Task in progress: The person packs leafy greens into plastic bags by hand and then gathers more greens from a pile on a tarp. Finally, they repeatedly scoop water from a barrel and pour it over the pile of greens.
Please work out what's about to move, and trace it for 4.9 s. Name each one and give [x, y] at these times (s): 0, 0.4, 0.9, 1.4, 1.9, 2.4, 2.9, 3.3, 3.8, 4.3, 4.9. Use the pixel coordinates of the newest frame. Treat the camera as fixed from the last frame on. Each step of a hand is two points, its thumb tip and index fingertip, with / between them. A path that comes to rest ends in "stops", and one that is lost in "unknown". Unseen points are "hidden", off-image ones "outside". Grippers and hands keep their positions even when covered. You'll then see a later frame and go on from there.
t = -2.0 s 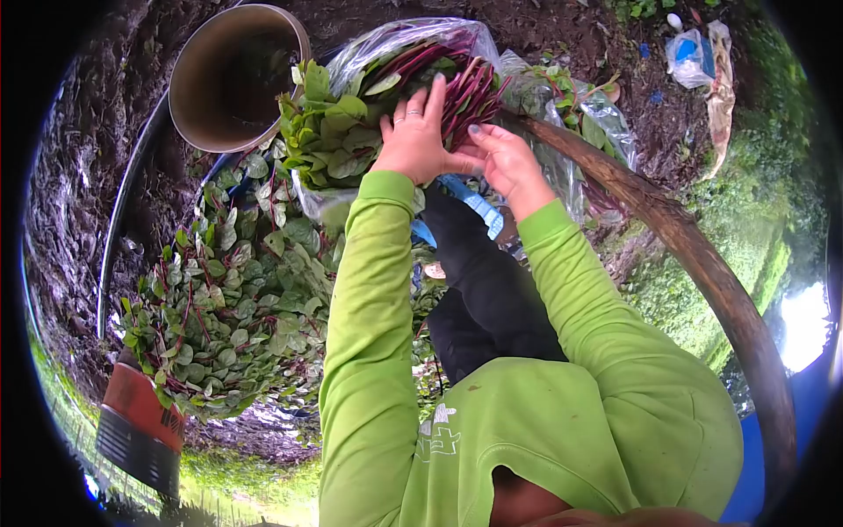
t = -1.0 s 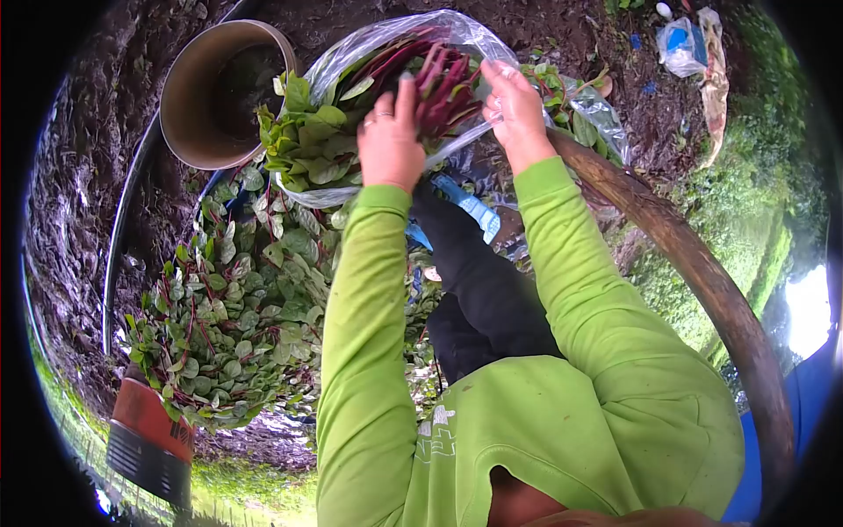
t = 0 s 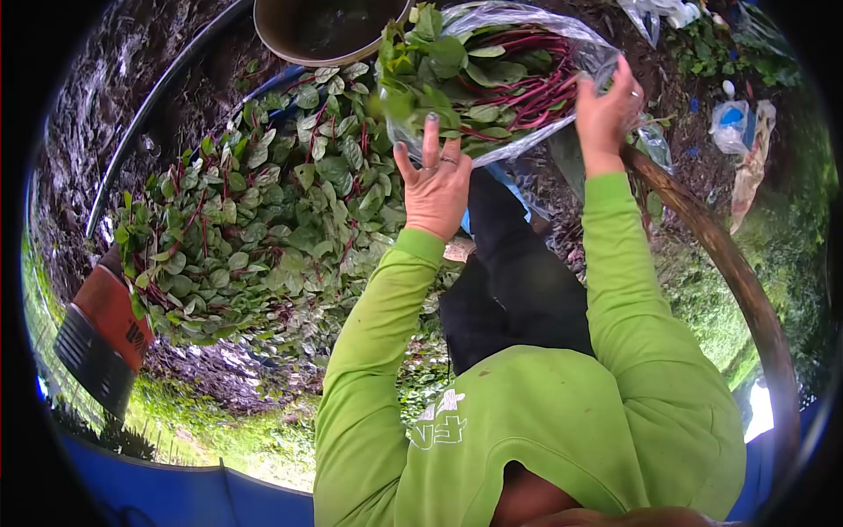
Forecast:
clear plastic bag of greens: [501, 82] [498, 84] [493, 89] [478, 74] [453, 99] [403, 274] [449, 383] [446, 401] [482, 390] [610, 373] [665, 341]
bunch of red-stemmed greens: [474, 79] [480, 77] [476, 89] [462, 76] [454, 157] hidden hidden hidden hidden hidden hidden
left hand: [463, 169]/[460, 168] [468, 176]/[468, 173] [384, 123]/[375, 97] [355, 85]/[360, 74] [342, 154]/[351, 170] [358, 383]/[381, 400] [433, 463]/[447, 469] [466, 465]/[467, 464] [462, 462]/[462, 463] [534, 464]/[545, 470] [619, 441]/[620, 448]
right hand: [590, 72]/[607, 58] [476, 139]/[451, 129] [595, 62]/[609, 59] [625, 45]/[607, 34] [619, 87]/[612, 110] [679, 248]/[678, 293] [572, 385]/[585, 406] [480, 459]/[492, 459] [519, 426]/[526, 432] [655, 361]/[658, 377] [705, 344]/[704, 357]

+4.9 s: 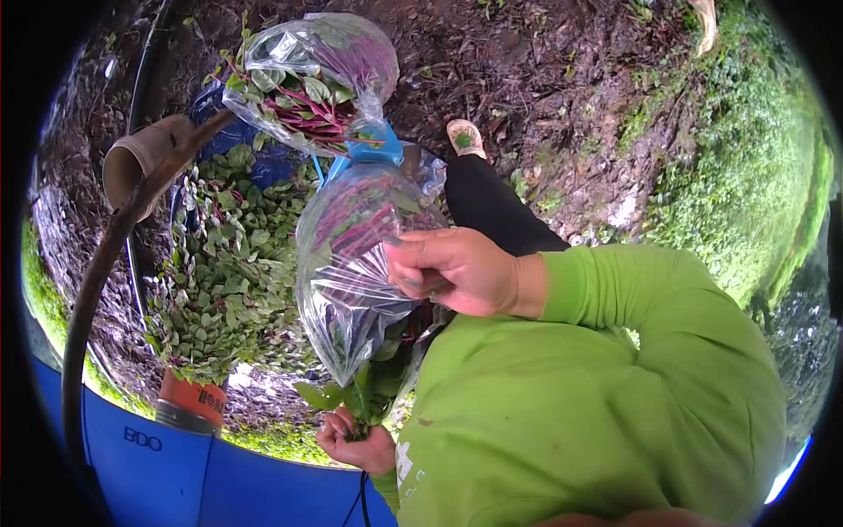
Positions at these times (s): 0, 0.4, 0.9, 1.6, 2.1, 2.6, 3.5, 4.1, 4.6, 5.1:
clear plastic bag of greens: [362, 263] [387, 277] [452, 247] [620, 175] [708, 63] outside outside outside stops
blue plastic stool: [366, 149] [366, 149] [366, 149] [366, 149] [366, 149] [366, 149] [366, 149] [465, 92] [428, 144] [294, 201]
left hand: [324, 422]/[339, 433] [347, 455]/[366, 465] [383, 426]/[405, 440] [527, 323]/[538, 364] unknown
right hand: [393, 244]/[422, 275] [439, 252]/[473, 277] [592, 211]/[616, 243] [787, 175]/[785, 213] unknown

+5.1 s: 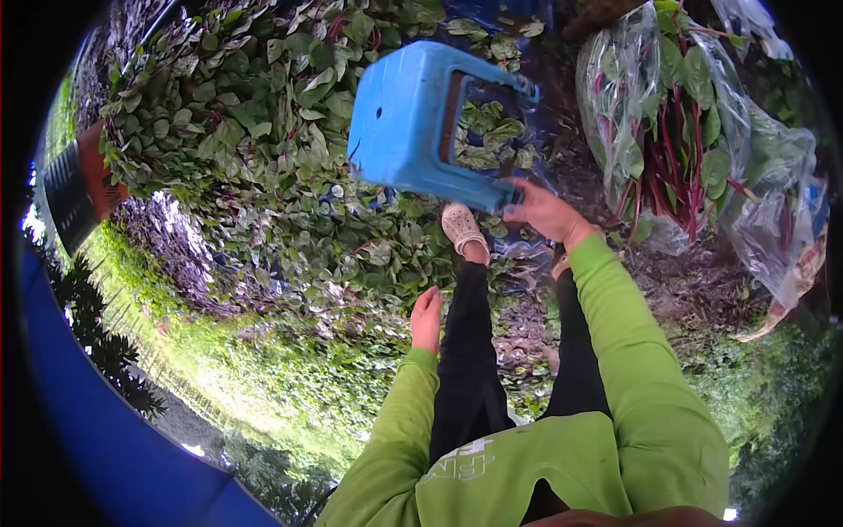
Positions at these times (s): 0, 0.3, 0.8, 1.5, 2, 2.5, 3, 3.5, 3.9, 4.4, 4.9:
blue plastic stool: [435, 125] [478, 70] stops
left hand: [438, 295]/[435, 287] [448, 213]/[426, 187] [495, 295]/[489, 267] [607, 285]/[598, 277] [661, 266]/[651, 267] [690, 325]/[682, 325] [767, 359]/[763, 356] [735, 339]/[731, 335] [717, 366]/[716, 360] [664, 372]/[660, 369] [614, 401]/[611, 398]
right hand: [508, 211]/[499, 184] [532, 209]/[547, 191] [627, 296]/[629, 300] [788, 290]/[790, 281] [797, 273]/[796, 268] unknown

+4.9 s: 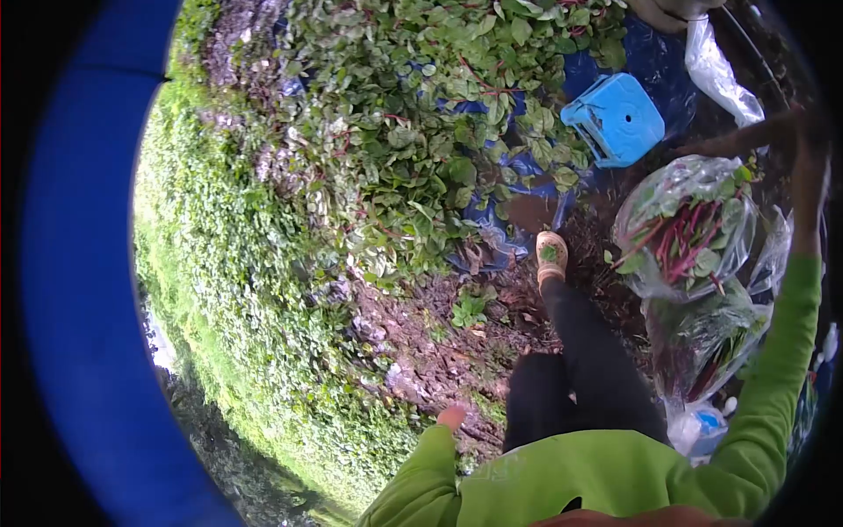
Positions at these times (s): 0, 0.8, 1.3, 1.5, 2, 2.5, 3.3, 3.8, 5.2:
armful of leafy greens: hidden hidden hidden [408, 40] [408, 40] [408, 40] outside outside [460, 7]
left hand: [463, 416]/[461, 412] [377, 309]/[379, 312] [317, 270]/[322, 271] [290, 198]/[298, 194] [249, 83]/[252, 81] outside outside outside outside

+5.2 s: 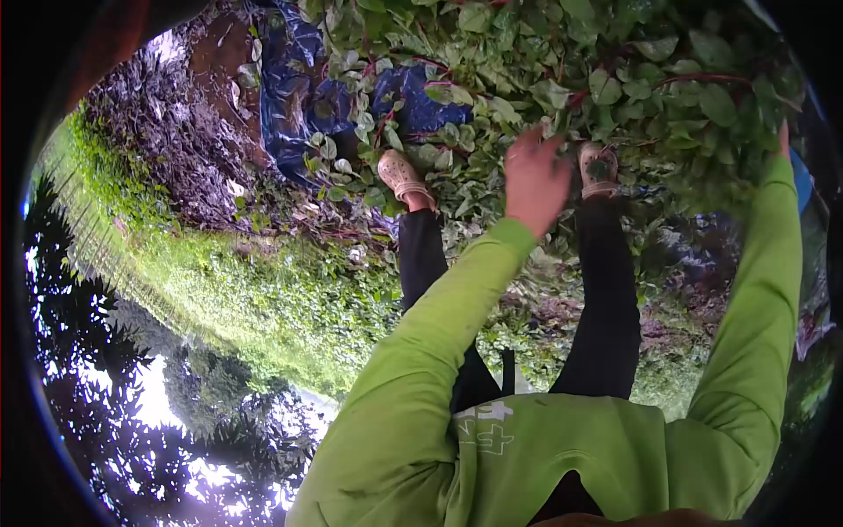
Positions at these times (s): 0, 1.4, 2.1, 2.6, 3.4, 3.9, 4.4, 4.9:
small bunch of leafy sprigs: hidden [335, 134] [371, 164] [686, 282] hidden hidden hidden hidden
red-stemmed leafy sprig: hidden [508, 153] [482, 196] [749, 276] hidden hidden hidden hidden
small bunch of leafy sprigs: hidden hidden [332, 163] [332, 163] [332, 163] [334, 160] [332, 208] [376, 196]
long red-stemmed vine: hidden hidden hidden hidden [354, 107] [372, 124] [424, 129] [492, 156]
left hand: [566, 162]/[555, 136] [349, 150]/[338, 133] [397, 167]/[393, 159] [630, 418]/[671, 364] [353, 172]/[329, 184] [341, 172]/[338, 169] [345, 217]/[345, 215] [388, 209]/[393, 207]
right hand: [775, 101]/[769, 96] [523, 172]/[535, 162] [471, 208]/[472, 206] [685, 323]/[709, 296] [387, 99]/[392, 48] [402, 132]/[398, 126] [457, 176]/[461, 165] [572, 243]/[570, 227]

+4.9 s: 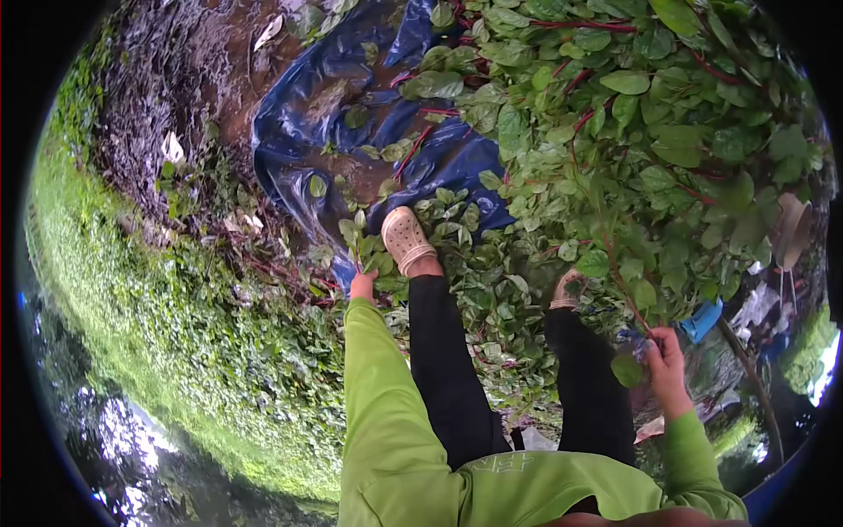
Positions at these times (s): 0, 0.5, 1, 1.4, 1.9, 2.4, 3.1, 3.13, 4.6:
small bunch of leafy sprigs: [365, 248] [335, 247] [358, 231] [331, 245] outside hidden hidden hidden hidden
long red-stemmed vine: [619, 277] [786, 355] hidden hidden hidden hidden hidden hidden hidden
left hand: [375, 268]/[376, 266] [354, 271]/[344, 261] [370, 253]/[367, 249] [344, 267]/[340, 267] outside unknown
right hand: [648, 347]/[648, 337] [779, 391]/[781, 382] [505, 288]/[520, 223] [518, 243]/[513, 194] [553, 259]/[557, 215] [668, 395]/[678, 361] unknown

